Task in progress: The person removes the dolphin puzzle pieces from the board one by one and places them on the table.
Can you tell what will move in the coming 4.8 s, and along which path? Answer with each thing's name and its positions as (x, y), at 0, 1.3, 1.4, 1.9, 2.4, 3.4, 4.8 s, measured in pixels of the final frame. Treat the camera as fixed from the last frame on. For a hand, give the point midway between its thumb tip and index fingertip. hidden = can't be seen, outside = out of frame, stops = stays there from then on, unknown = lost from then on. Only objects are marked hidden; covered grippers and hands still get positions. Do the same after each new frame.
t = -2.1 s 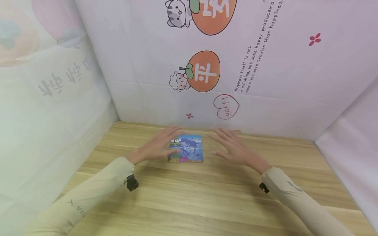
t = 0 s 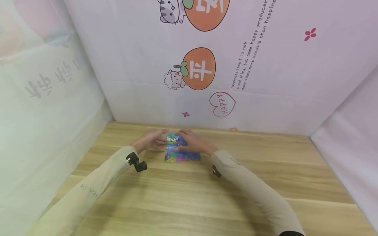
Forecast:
palm tree puzzle piece: (171, 138) (176, 141) (176, 141) (176, 142) (176, 141) (194, 136) (211, 145)
left hand: (169, 132) (176, 145) stops
right hand: (179, 142) (179, 146) (179, 146) (179, 146) (177, 145) (198, 133) (219, 145)

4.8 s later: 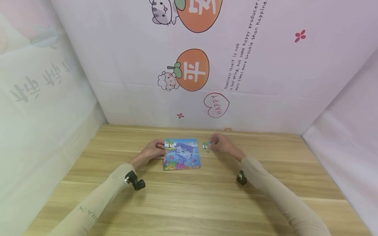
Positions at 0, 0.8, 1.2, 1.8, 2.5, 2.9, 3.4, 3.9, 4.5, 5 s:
right hand: (214, 145) (211, 141) (200, 141) (185, 149) (182, 149) (183, 148) (183, 147) (186, 143) stops

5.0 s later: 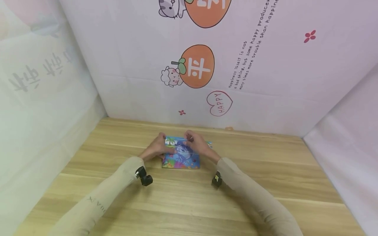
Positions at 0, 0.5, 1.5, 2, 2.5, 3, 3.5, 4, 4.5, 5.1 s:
dolphin head puzzle piece: (182, 142) (182, 141) (194, 137) (211, 140) (222, 143) stops
right hand: (188, 142) (188, 142) (200, 135) (218, 137) (229, 141) (231, 147) (230, 146) (228, 141) (206, 142) (193, 148)

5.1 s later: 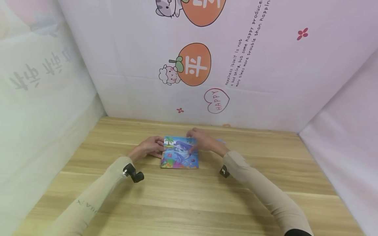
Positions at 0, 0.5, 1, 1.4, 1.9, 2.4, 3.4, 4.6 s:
blue sky corner puzzle piece: (191, 142) (191, 142) (191, 142) (190, 143) (189, 143) (195, 133) (226, 138) (232, 143)
right hand: (191, 145) (192, 148) (192, 148) (190, 148) (188, 146) (196, 134) (233, 136) (239, 144)

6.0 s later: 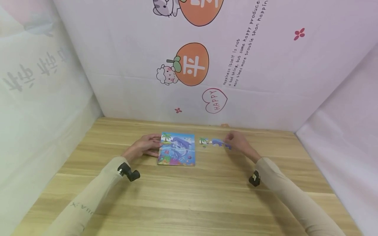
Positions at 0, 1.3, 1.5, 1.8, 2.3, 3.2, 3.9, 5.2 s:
blue puzzle piece with red fish: (165, 149) (165, 149) (165, 149) (165, 149) (167, 151) (168, 149) (172, 149) (197, 148)
right hand: (229, 140) (176, 149) (173, 151) (171, 152) (171, 152) (171, 152) (180, 146) (205, 144)

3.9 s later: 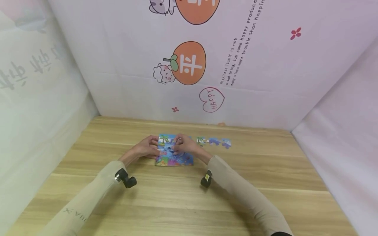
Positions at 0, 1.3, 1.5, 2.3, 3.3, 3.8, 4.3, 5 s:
blue puzzle piece with red fish: (169, 149) (194, 147) (199, 149) (203, 152) (202, 152) (202, 153) hidden hidden
right hand: (177, 146) (203, 143) (207, 146) (212, 150) (212, 146) (203, 147) (182, 145) (176, 152)

